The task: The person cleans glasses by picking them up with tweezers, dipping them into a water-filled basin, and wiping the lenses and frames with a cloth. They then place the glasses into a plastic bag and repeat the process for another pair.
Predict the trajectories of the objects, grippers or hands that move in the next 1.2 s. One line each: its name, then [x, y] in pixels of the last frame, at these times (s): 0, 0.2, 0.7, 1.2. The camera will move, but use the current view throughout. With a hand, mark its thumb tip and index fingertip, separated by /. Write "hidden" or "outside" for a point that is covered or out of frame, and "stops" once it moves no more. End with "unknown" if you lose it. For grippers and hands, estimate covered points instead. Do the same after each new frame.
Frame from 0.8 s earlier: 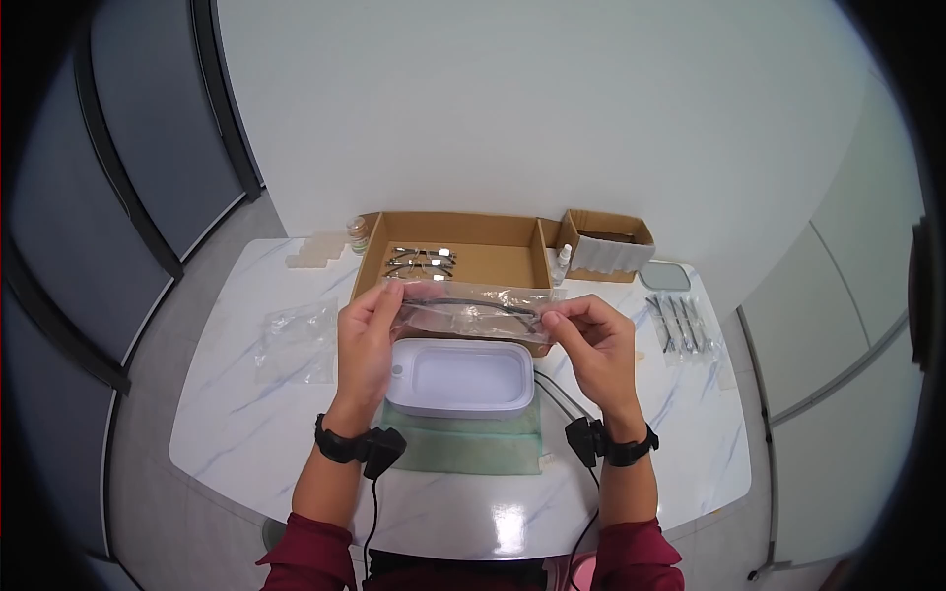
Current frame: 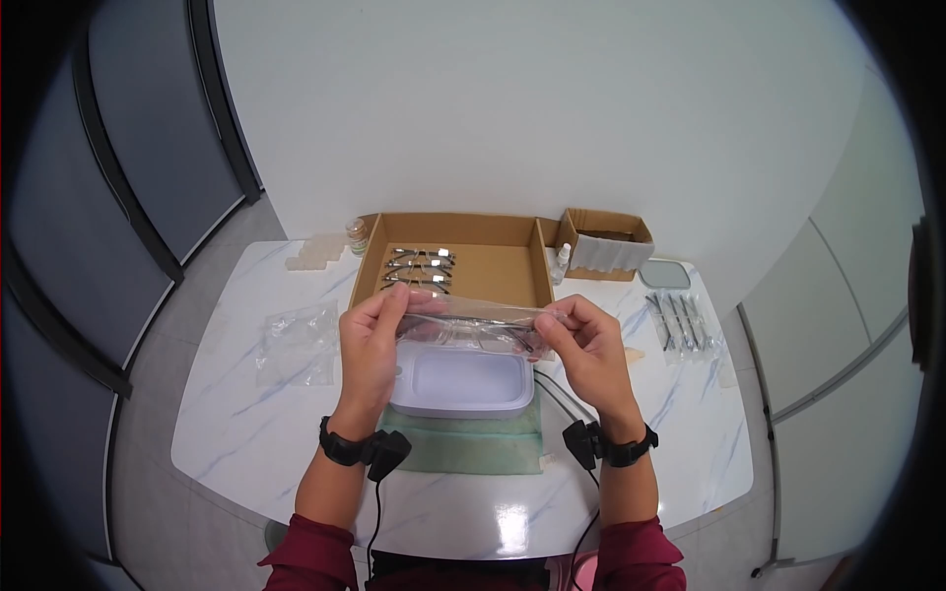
right hand: [541, 322]/[537, 323] [547, 315]/[540, 321] [534, 336]/[534, 339] [526, 345]/[528, 341]

